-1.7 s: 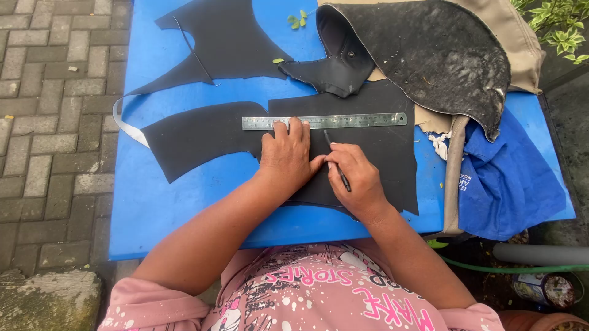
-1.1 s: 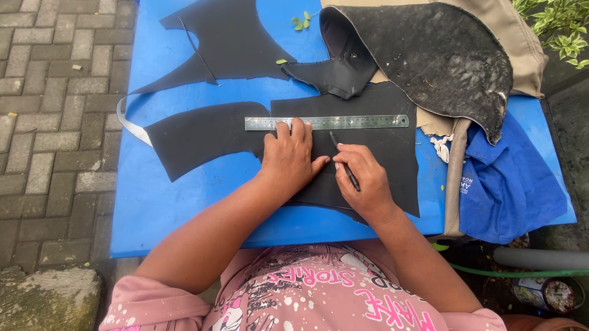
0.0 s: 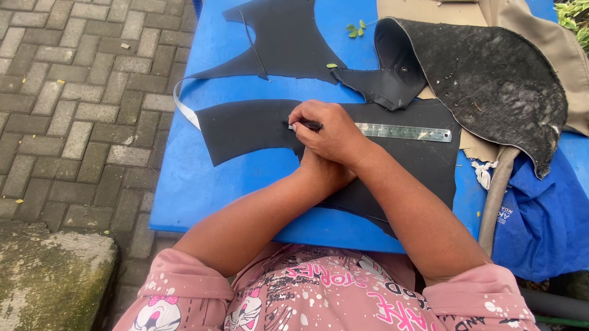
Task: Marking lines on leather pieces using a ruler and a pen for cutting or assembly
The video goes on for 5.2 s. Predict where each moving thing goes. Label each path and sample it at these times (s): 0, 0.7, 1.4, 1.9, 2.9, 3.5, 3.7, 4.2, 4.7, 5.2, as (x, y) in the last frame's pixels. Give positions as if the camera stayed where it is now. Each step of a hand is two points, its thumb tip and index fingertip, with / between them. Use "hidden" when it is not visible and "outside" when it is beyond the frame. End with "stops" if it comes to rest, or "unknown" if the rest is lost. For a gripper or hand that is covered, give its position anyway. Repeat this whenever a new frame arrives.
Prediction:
black pen: (306, 124) (405, 127) (331, 98) (408, 109) (486, 148) (404, 164) (411, 162) (400, 164) (400, 159) (393, 156)
left hand: (369, 154)/(344, 145) (368, 178)/(362, 137) (356, 169)/(325, 132) (352, 162)/(336, 127) (351, 159)/(335, 124) (350, 160)/(335, 129) (350, 160)/(336, 128) (350, 160)/(336, 129) (349, 160)/(337, 129) (345, 162)/(333, 130)
right hand: (295, 122)/(292, 123) (398, 125)/(394, 120) (321, 94)/(324, 91) (399, 105)/(401, 97) (483, 142)/(480, 139) (402, 155)/(398, 153) (409, 155)/(404, 154) (396, 157)/(392, 156) (398, 152)/(393, 152) (387, 151)/(383, 151)

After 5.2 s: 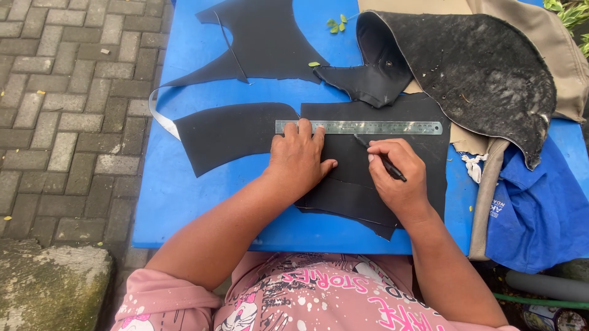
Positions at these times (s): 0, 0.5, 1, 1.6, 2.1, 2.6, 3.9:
black pen: (380, 157) (363, 126) (292, 125) (346, 135) (457, 134) (465, 125) (457, 128)
left hand: (332, 164)/(318, 131) (348, 182)/(330, 141) (357, 181)/(322, 158) (365, 202)/(354, 170) (337, 151)/(336, 121) (319, 128)/(327, 123) (354, 170)/(353, 133)
right hand: (374, 152)/(369, 152) (354, 120)/(355, 118) (278, 123)/(278, 121) (337, 133)/(332, 129) (453, 132)/(442, 124) (448, 122)/(462, 115) (449, 121)/(454, 122)

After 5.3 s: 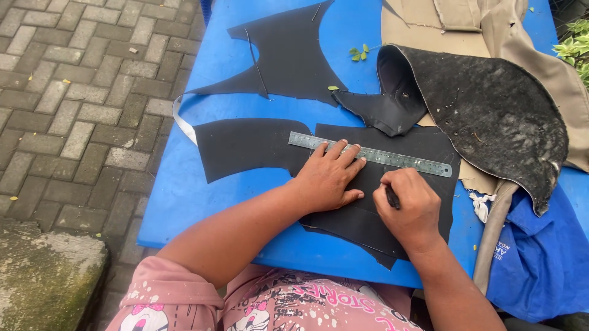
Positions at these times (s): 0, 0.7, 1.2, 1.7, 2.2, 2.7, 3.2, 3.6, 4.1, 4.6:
black pen: (390, 191) (396, 160) (316, 131) (307, 136) (302, 146) (330, 127) (361, 125) (317, 129) (302, 151) (381, 145)
left hand: (362, 194)/(361, 162) (354, 191)/(346, 148) (357, 199)/(334, 163) (357, 193)/(331, 173) (356, 189)/(335, 181) (355, 197)/(335, 156) (355, 197)/(338, 156) (355, 200)/(334, 163) (357, 193)/(337, 182) (347, 183)/(339, 167)
right hand: (389, 182)/(384, 184) (380, 151)/(383, 153) (302, 130)/(307, 126) (293, 136)/(297, 134) (288, 146)/(293, 146) (319, 129)/(322, 126) (352, 126)/(354, 122) (304, 130)/(307, 125) (288, 152)/(291, 150) (370, 147)/(371, 141)

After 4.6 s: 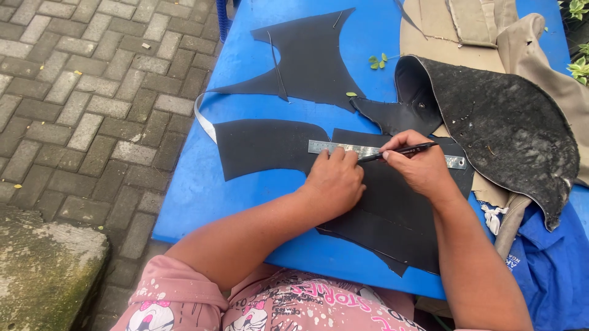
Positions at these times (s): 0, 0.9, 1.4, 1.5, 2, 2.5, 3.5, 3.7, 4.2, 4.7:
black pen: (397, 152) (483, 159) (504, 156) (495, 155) (487, 158) (435, 156) (464, 158) (489, 160) (500, 166) (472, 168)
left hand: (361, 187)/(353, 171) (334, 146)/(346, 136) (335, 148)/(348, 135) (334, 147)/(348, 134) (355, 166)/(361, 140) (375, 196)/(371, 162) stops
right hand: (385, 153)/(387, 147) (470, 154)/(474, 152) (491, 147)/(496, 148) (483, 148)/(486, 147) (477, 152)/(477, 149) (419, 153)/(427, 151) (450, 151)/(454, 153) (476, 157)/(479, 157) (491, 168)/(490, 164) (458, 172)/(460, 170)

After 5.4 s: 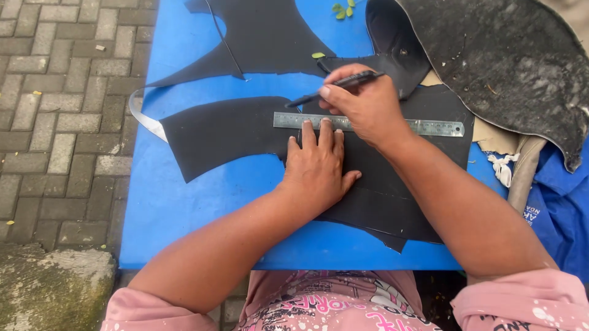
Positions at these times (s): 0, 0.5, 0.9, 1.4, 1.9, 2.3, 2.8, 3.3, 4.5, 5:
black pen: (335, 88) (405, 94) (469, 95) (513, 94) (489, 96) (457, 116) (496, 84) (443, 100) (483, 98) (510, 103)
right hand: (320, 89)/(327, 82) (392, 93)/(397, 93) (454, 94)/(462, 84) (492, 96)/(508, 87) (468, 94)/(482, 90) (445, 123)/(447, 116) (476, 85)/(485, 80) (428, 99)/(438, 91) (468, 95)/(474, 97) (510, 100)/(508, 102)

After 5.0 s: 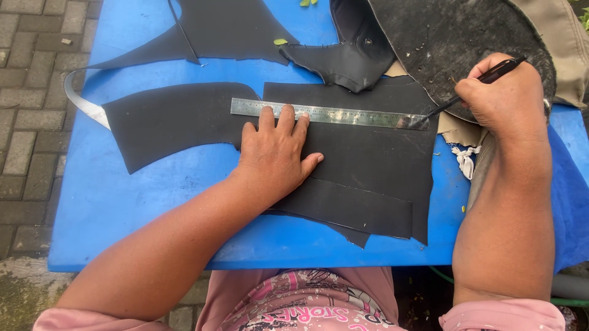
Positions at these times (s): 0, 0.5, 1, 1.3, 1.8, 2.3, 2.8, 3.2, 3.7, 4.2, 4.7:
black pen: (469, 91) (351, 101) (253, 65) (280, 63) (232, 115) (356, 102) (485, 102) (471, 95) (411, 102) (476, 99) (467, 113)
left hand: (322, 156)/(301, 113) (322, 161)/(293, 121) (327, 160)/(292, 121) (327, 159)/(295, 118) (320, 162)/(294, 144) (324, 163)/(307, 146) (275, 116)/(270, 99) (270, 111)/(275, 100) (300, 129)/(301, 107) (285, 119)/(298, 110) (277, 118)/(294, 114)
right hand: (470, 88)/(468, 90) (346, 98)/(353, 95) (242, 64)/(245, 64) (267, 59)/(272, 59) (211, 110)/(218, 113) (339, 101)/(343, 97) (473, 99)/(472, 100) (455, 91)/(455, 94) (394, 99)/(405, 91) (469, 101)/(464, 101) (456, 117)/(458, 119)

